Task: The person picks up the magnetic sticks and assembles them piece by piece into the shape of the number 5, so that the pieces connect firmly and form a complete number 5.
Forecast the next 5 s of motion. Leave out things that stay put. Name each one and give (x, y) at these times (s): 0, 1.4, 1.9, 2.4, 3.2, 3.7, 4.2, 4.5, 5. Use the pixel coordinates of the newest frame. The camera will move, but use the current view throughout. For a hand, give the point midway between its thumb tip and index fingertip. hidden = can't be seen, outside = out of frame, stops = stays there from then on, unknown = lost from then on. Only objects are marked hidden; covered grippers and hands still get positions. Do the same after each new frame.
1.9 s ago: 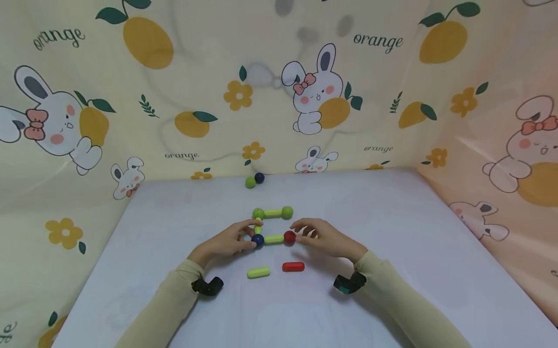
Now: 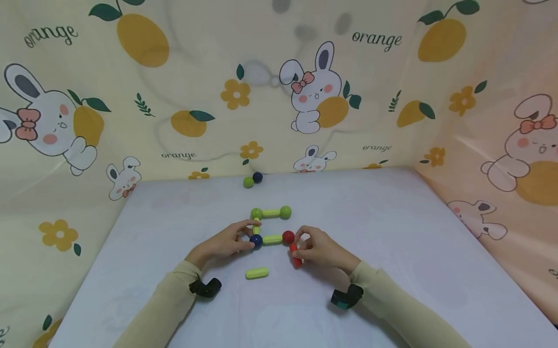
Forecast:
green magnetic ball: (248, 182) (248, 182) (248, 182) (248, 182) (248, 182) (249, 181) (243, 185) (240, 187) (240, 191)
left hand: (264, 234) (263, 233) (262, 229) (246, 194) (248, 180) (257, 180) (252, 186) (249, 187) (248, 190)
right hand: (299, 249) (291, 236) stops

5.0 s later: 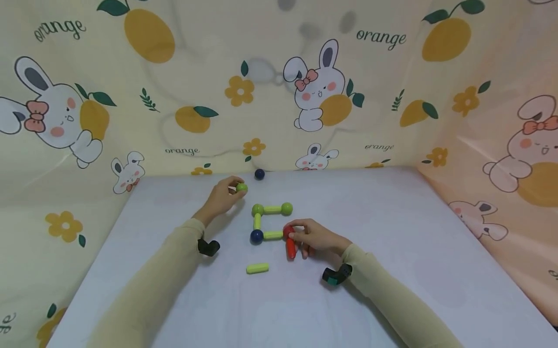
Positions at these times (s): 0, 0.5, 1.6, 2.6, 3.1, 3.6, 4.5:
green magnetic ball: (242, 188) (263, 214) (293, 265) stops
left hand: (250, 187) (270, 215) (301, 265) (305, 264) (302, 262) (291, 253) (261, 257)
right hand: (291, 233) (291, 233) (292, 233) (291, 232) (293, 231) (299, 230) (301, 251)

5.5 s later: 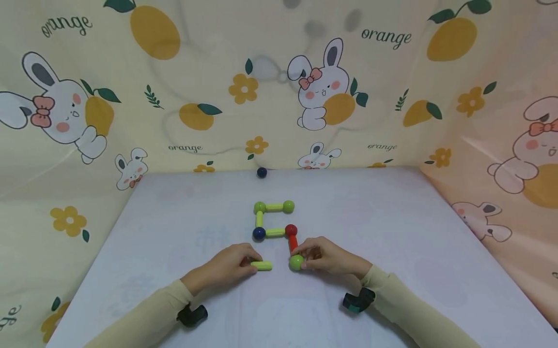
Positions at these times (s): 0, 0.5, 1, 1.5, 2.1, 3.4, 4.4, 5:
light green magnetic stick: (261, 266) (276, 267) stops
dark blue magnetic ball: (262, 172) (262, 172) (262, 172) (262, 172) (262, 172) (263, 173) (250, 184) (244, 210)
left hand: (265, 266) (280, 266) (281, 266) (282, 265) (280, 247) (272, 174) (260, 184) (254, 211)

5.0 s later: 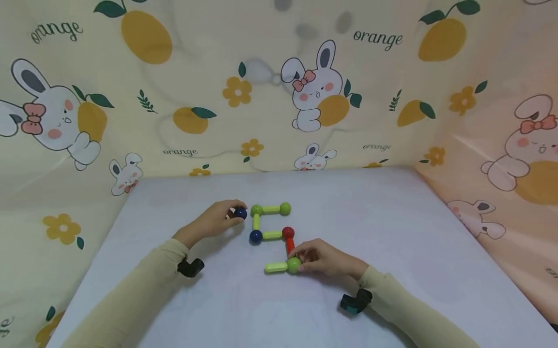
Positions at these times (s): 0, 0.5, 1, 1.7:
dark blue magnetic ball: (240, 213) (246, 232) (253, 260) (258, 266)
left hand: (250, 214) (254, 236) (262, 265) (266, 271)

